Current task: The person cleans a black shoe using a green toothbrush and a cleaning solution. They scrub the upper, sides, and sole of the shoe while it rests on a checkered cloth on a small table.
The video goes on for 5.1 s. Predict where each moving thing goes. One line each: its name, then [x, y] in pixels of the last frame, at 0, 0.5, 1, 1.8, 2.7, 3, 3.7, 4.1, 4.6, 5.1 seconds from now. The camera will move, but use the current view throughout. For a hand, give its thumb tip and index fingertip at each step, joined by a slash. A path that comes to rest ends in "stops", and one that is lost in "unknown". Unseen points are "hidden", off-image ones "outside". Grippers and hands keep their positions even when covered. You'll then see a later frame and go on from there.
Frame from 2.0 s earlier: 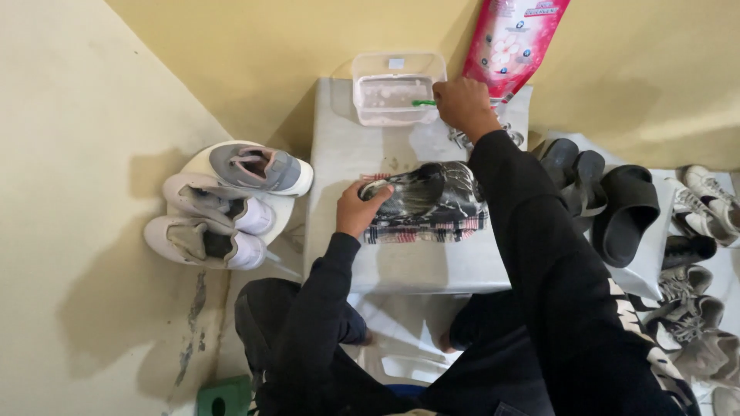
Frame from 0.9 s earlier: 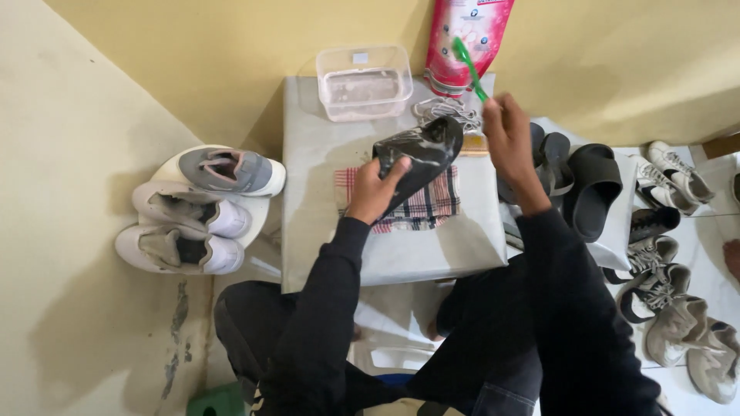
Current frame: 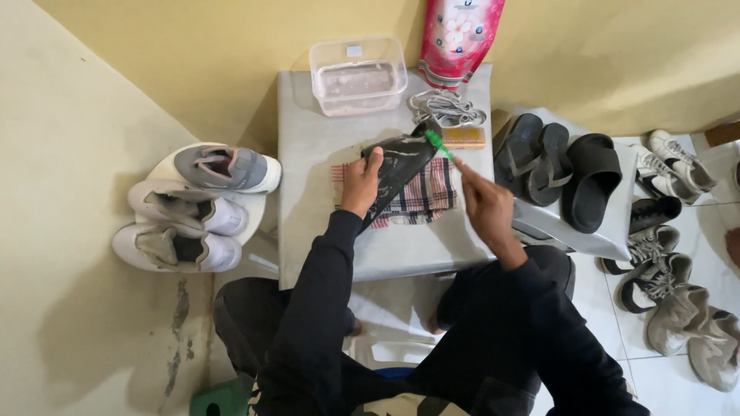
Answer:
black slide sandal: [397, 171] [395, 174] [405, 181] [416, 165] [421, 175] [419, 168] [416, 158] [408, 154] [397, 155] [405, 166]
green toothbrush: [449, 155] [453, 157] [459, 155] [487, 150] [473, 146] [478, 150] [437, 198] [429, 198] [439, 177] [436, 195]
left hand: [376, 147]/[378, 177] [374, 148]/[370, 180] [387, 156]/[374, 189] [394, 148]/[387, 143] [460, 197]/[454, 153] [456, 186]/[439, 168] [452, 173]/[432, 163] [430, 162]/[418, 157] [421, 170]/[405, 165] [433, 192]/[409, 182]
right hand: [466, 179]/[458, 162] [469, 181]/[462, 166] [475, 176]/[468, 164] [499, 181]/[492, 156] [480, 185]/[481, 158] [497, 183]/[489, 161] [469, 217]/[456, 207] [462, 211]/[454, 205] [462, 199]/[456, 202] [462, 216]/[457, 201]

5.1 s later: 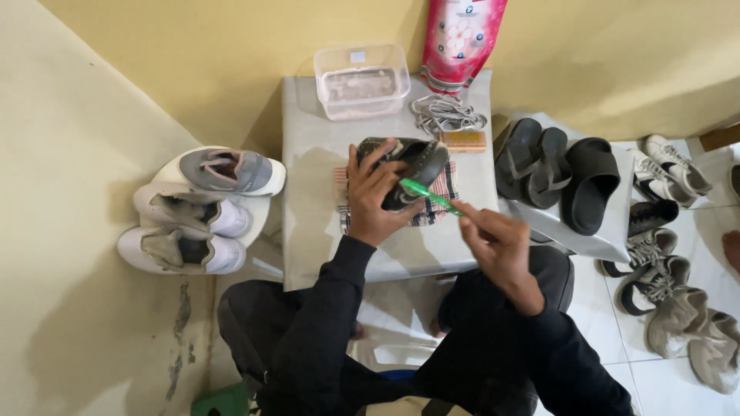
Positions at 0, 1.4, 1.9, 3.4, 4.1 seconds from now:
black slide sandal: [402, 169] [348, 182] [351, 176] [353, 161] [357, 140]
green toothbrush: [434, 198] [408, 184] [400, 164] [410, 137] hidden
left hand: [431, 194]/[406, 185] [372, 196]/[341, 183] [379, 186]/[346, 180] [320, 173]/[340, 133] [323, 144]/[341, 110]
right hand: [459, 218]/[454, 204] [429, 215]/[420, 202] [417, 196]/[410, 181] [421, 150]/[418, 167] [405, 88]/[399, 90]

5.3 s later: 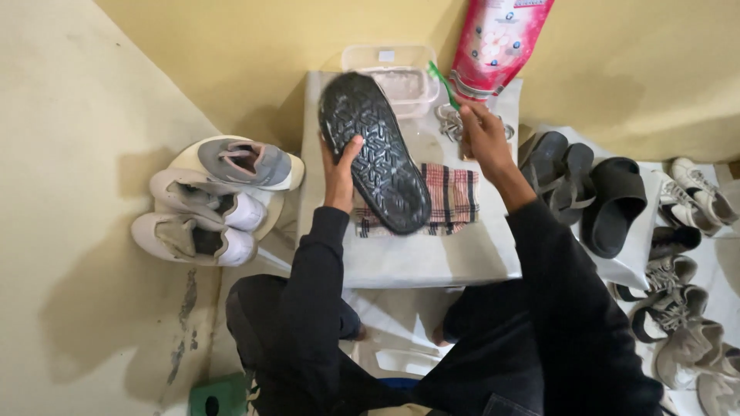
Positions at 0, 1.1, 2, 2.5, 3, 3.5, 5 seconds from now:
black slide sandal: [373, 153] [395, 204] stops
green toothbrush: [446, 88] [412, 159] [407, 155] [405, 161] [416, 152] [424, 145] [433, 176]
left hand: [364, 131]/[329, 120] [388, 163]/[368, 158] [401, 171]/[371, 158] [399, 170]/[371, 159] [398, 167]/[370, 159] [394, 167]/[367, 160] [391, 165]/[367, 158]
right hand: [466, 107]/[455, 96] [435, 179]/[421, 164] [427, 173]/[414, 160] [429, 184]/[412, 169] [437, 174]/[426, 161] [445, 166]/[432, 153] [452, 201]/[439, 182]

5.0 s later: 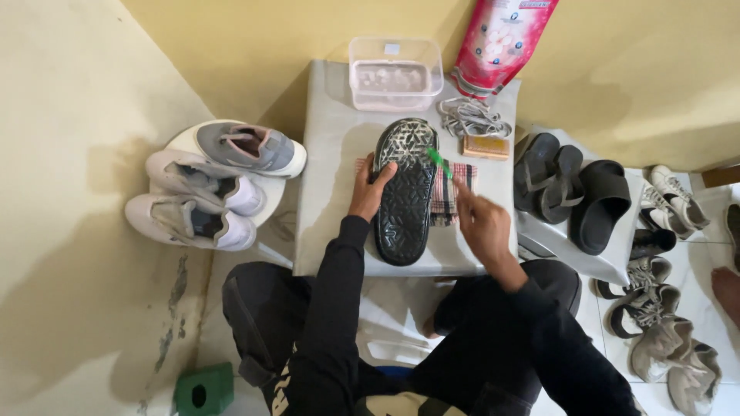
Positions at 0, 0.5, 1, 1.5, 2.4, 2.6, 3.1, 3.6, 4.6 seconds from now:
green toothbrush: [446, 170] [439, 198] [440, 154] [446, 143] [437, 210] [440, 222] [431, 230] [437, 174] [421, 87]
left hand: [404, 156]/[377, 149] [403, 156]/[379, 149] [403, 156]/[377, 148] [402, 155]/[376, 148] [401, 153]/[378, 147] [404, 155]/[379, 148] [403, 154]/[377, 146] [401, 156]/[375, 150] [392, 168]/[384, 153]
right hand: [462, 196]/[452, 176] [457, 224]/[449, 209] [457, 183]/[447, 164] [460, 171]/[451, 152] [459, 232]/[449, 219] [465, 240]/[453, 231] [457, 236]/[447, 234] [461, 188]/[452, 180] [433, 90]/[430, 85]

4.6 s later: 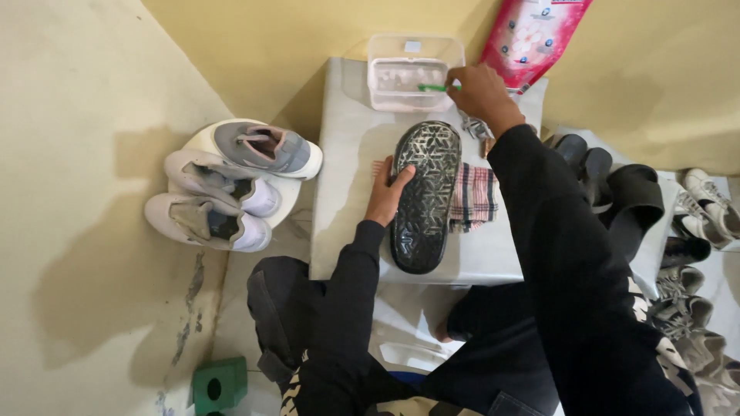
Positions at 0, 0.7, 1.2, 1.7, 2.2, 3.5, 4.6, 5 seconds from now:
green toothbrush: [442, 88] [455, 82] [460, 149] [444, 207] [443, 226] [431, 166] [436, 168] [434, 199]
left hand: [410, 171]/[402, 155] [403, 174]/[402, 158] [412, 155]/[397, 151] [410, 155]/[397, 151] [411, 152]/[396, 151] [407, 168]/[399, 153] [399, 161]/[399, 159] [410, 163]/[404, 159]
right hand: [454, 91]/[451, 86] [474, 85]/[468, 87] [483, 157]/[474, 146] [470, 218]/[466, 218] [469, 233]/[460, 230] [454, 176]/[447, 171] [459, 182]/[452, 173] [458, 207]/[449, 202]

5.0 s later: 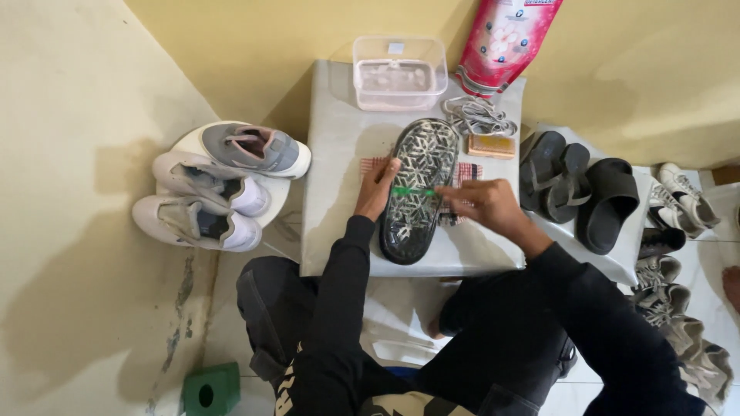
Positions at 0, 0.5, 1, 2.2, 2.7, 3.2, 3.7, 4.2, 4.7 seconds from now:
green toothbrush: [423, 192] [432, 228] [442, 218] [443, 236] [435, 237] [419, 223] [422, 217] [445, 231] [461, 141]
right hand: [446, 199]/[437, 194] [456, 233]/[448, 229] [464, 226]/[460, 220] [475, 246]/[463, 241] [461, 241]/[452, 237] [441, 230]/[431, 223] [446, 227]/[437, 220] [471, 241]/[465, 237] [483, 161]/[483, 154]

